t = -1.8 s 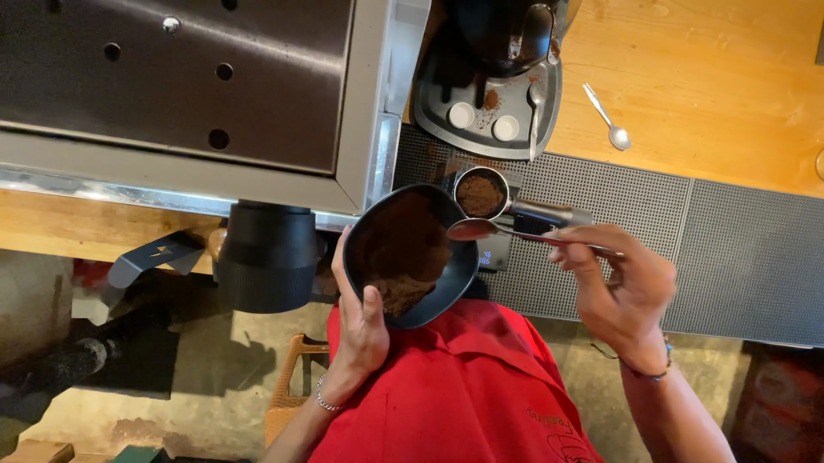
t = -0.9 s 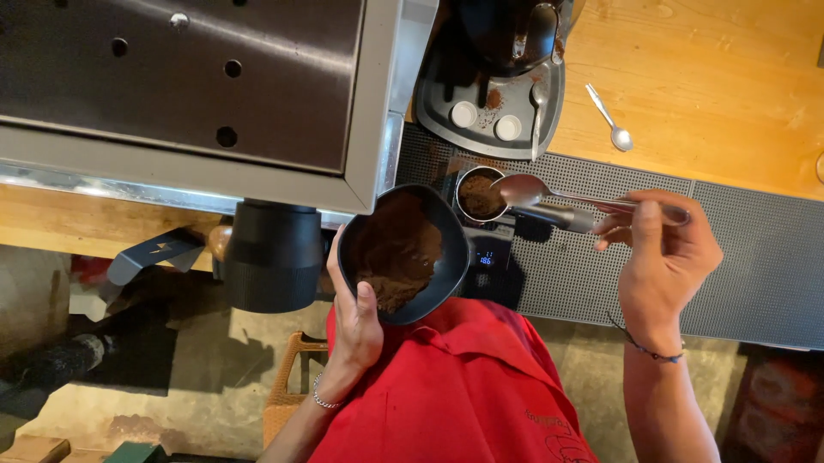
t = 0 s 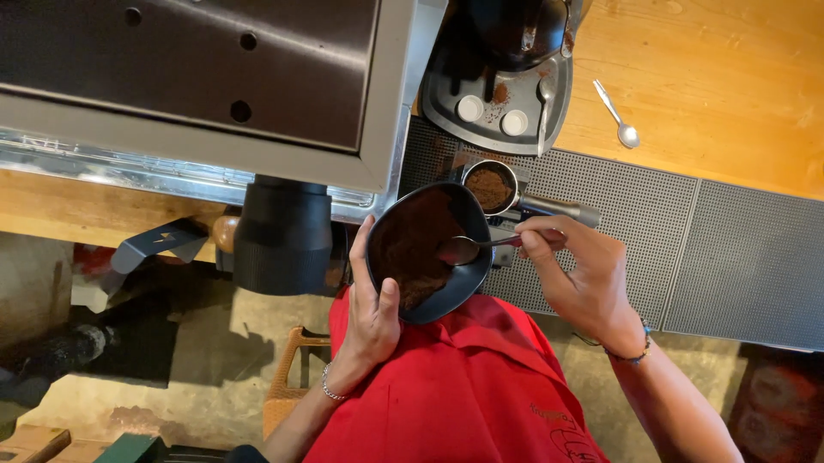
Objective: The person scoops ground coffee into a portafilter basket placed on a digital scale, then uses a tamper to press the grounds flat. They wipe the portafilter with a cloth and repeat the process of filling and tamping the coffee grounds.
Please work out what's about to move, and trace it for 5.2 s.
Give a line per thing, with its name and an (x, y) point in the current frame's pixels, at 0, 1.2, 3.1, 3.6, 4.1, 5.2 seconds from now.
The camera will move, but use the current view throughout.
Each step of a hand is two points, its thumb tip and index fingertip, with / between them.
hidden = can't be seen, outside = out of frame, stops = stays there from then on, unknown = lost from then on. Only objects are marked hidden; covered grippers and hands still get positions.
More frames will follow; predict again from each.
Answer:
black bowl of ground coffee: (429, 252) (438, 266) (630, 216) stops
long metal spoon: (496, 242) (512, 244) (655, 209) (642, 223) (679, 226) (679, 226)
black-handled portafilter: (520, 199) (520, 199) (520, 199) (520, 199) (505, 198) (300, 310)
metal dosing ring: (488, 186) (488, 186) (488, 186) (488, 186) (480, 185) (292, 283)
left hand: (386, 279)/(363, 216) (398, 290)/(384, 230) unknown
right hand: (530, 229)/(519, 231) (576, 245)/(562, 232) (709, 236)/(705, 227) (721, 243)/(721, 243) (528, 226)/(538, 226) (300, 321)/(312, 324)

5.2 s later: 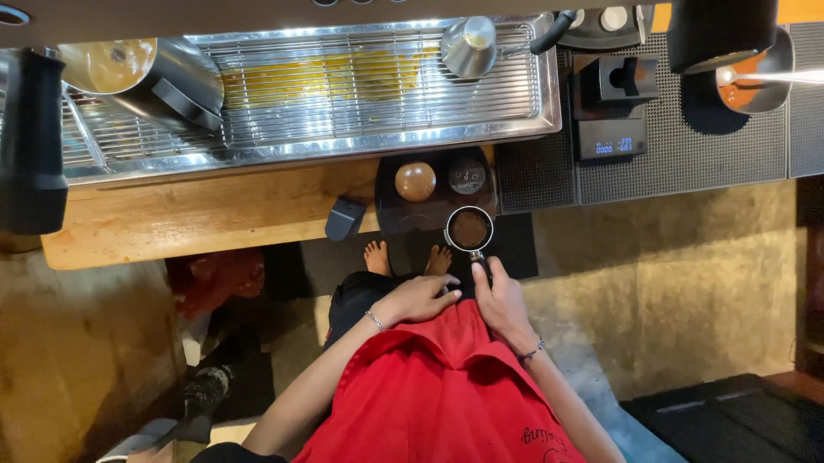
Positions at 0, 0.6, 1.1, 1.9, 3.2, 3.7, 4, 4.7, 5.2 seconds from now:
metal dosing ring: (469, 229) (473, 234) (471, 238) hidden hidden (523, 199) stops
round black coffee distributor: (466, 176) (466, 176) (466, 176) (470, 185) (466, 239) (469, 182) stops
wooden-handled tamper: (415, 181) (415, 181) (415, 181) (415, 181) (415, 181) (415, 181) (408, 191) (459, 233) (462, 226)
left hand: (461, 294)/(463, 286) (499, 300)/(493, 290) (499, 289)/(493, 296) (500, 286)/(493, 298) (496, 289)/(490, 302) (492, 286)/(487, 303) (492, 286)/(486, 303) (494, 295)/(489, 305) (503, 294)/(500, 302)
right hand: (477, 268)/(479, 272) (468, 268)/(489, 248) (461, 265)/(477, 214) (460, 206)/(461, 165) (459, 235)/(475, 206) (460, 201)/(466, 160) (412, 210)/(404, 172) (463, 256)/(461, 254) (463, 230)/(469, 226)

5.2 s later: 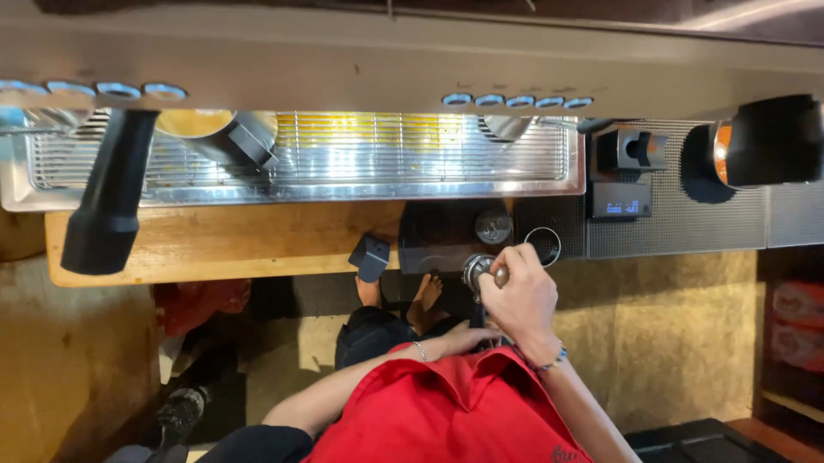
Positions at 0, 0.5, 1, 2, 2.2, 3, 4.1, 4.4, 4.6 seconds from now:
black-handled portafilter: (478, 296) (483, 293) (480, 290) (483, 185) (432, 125) hidden (433, 149) stops
wooden-handled tamper: (493, 274) (439, 227) (449, 221) stops
small steel jigger cup: (507, 126) (507, 126) (507, 126) (507, 126) (507, 126) (507, 126) (483, 117) (502, 115) (505, 124)
left hand: (506, 333)/(502, 340) (503, 326)/(498, 331) (476, 352)/(466, 356) outside/(467, 433) outside/(412, 398) (507, 56)/(529, 24) (533, 409)/(533, 395) (535, 401)/(544, 382) (499, 400)/(501, 386)
right hand: (488, 276)/(496, 273) (459, 251)/(441, 216) (456, 306)/(458, 309) (432, 222)/(445, 221) (378, 129)/(400, 129) (439, 143)/(428, 118) (465, 128)/(465, 123) (506, 118)/(510, 103) (470, 187)/(463, 212)

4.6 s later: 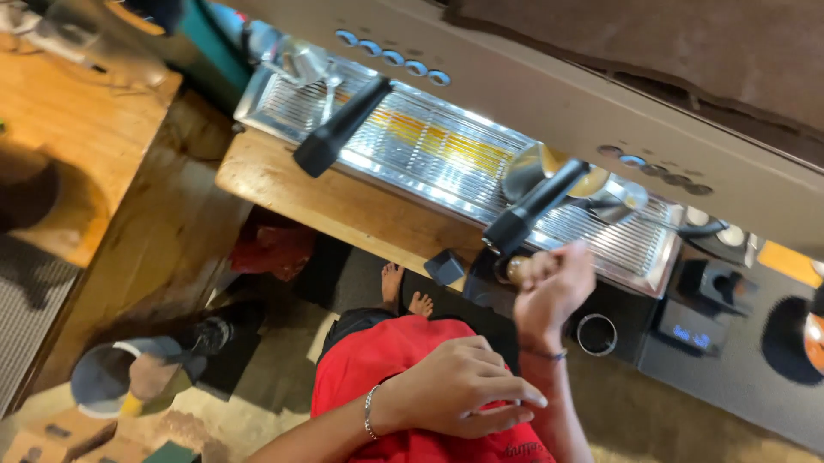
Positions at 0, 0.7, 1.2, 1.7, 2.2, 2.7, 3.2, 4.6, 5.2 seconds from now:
black-handled portafilter: (345, 123) (386, 63) (145, 268) (97, 363) (147, 361) (109, 371) (72, 406) (13, 424) (94, 332)
brown and yellow cloth: (149, 379) (149, 379) (149, 379) (164, 437) outside outside outside (93, 419) (180, 345)
left hand: (532, 413)/(538, 404) (272, 338)/(274, 329) (172, 373)/(193, 381) outside/(174, 454) outside outside (25, 440)/outside (49, 413)/(23, 411) (160, 356)/(166, 358)
right hand: (568, 240)/(554, 258) (381, 34)/(378, 51) (183, 302)/(189, 297) (136, 363)/(142, 349) (176, 357)/(176, 342) (144, 373)/(151, 364) (121, 408)/(124, 402) (82, 427)/(82, 424) (159, 360)/(146, 359)

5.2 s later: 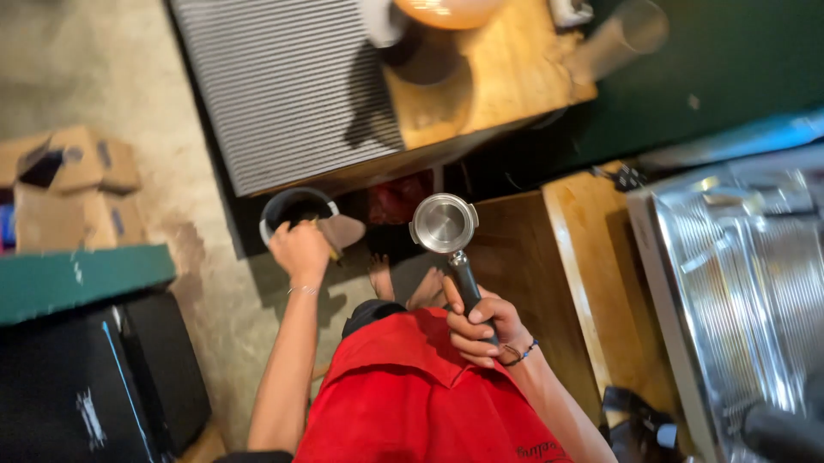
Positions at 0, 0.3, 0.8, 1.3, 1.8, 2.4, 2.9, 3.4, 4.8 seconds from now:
black-handled portafilter: (457, 257) (589, 333) outside outside outside outside outside outside outside
left hand: (313, 227)/(313, 232) (413, 260)/(418, 254) outside outside outside outside outside outside outside
right hand: (474, 320)/(459, 306) (509, 384)/(509, 367) outside outside outside outside outside outside outside

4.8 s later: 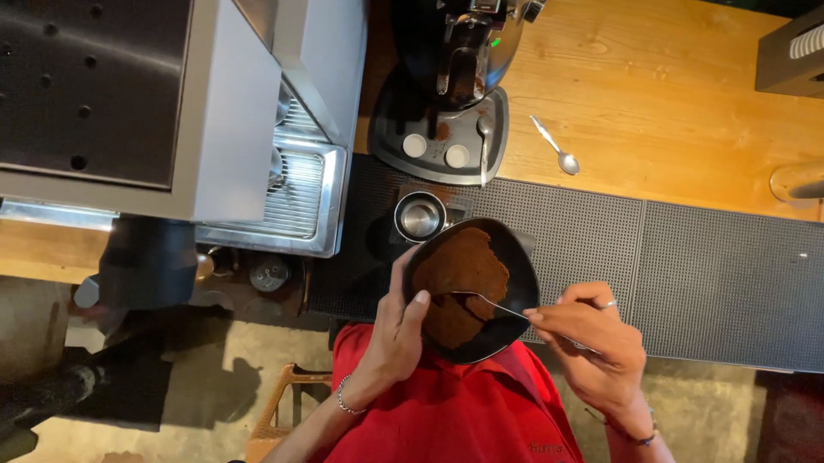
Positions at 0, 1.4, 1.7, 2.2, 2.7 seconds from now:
black bowl of ground coffee: (470, 289) (458, 272) (449, 271) (449, 248) (422, 252)
long metal spoon: (511, 311) (512, 266) (519, 244) (514, 270) (490, 245)
left hand: (421, 288)/(423, 247) (441, 339)/(381, 238) (449, 346)/(363, 239) (460, 321)/(364, 231) (434, 324)/(331, 242)
right hand: (540, 328)/(534, 317) (569, 292)/(552, 289) (584, 248)/(566, 258) (539, 264)/(528, 265) (516, 234)/(509, 229)

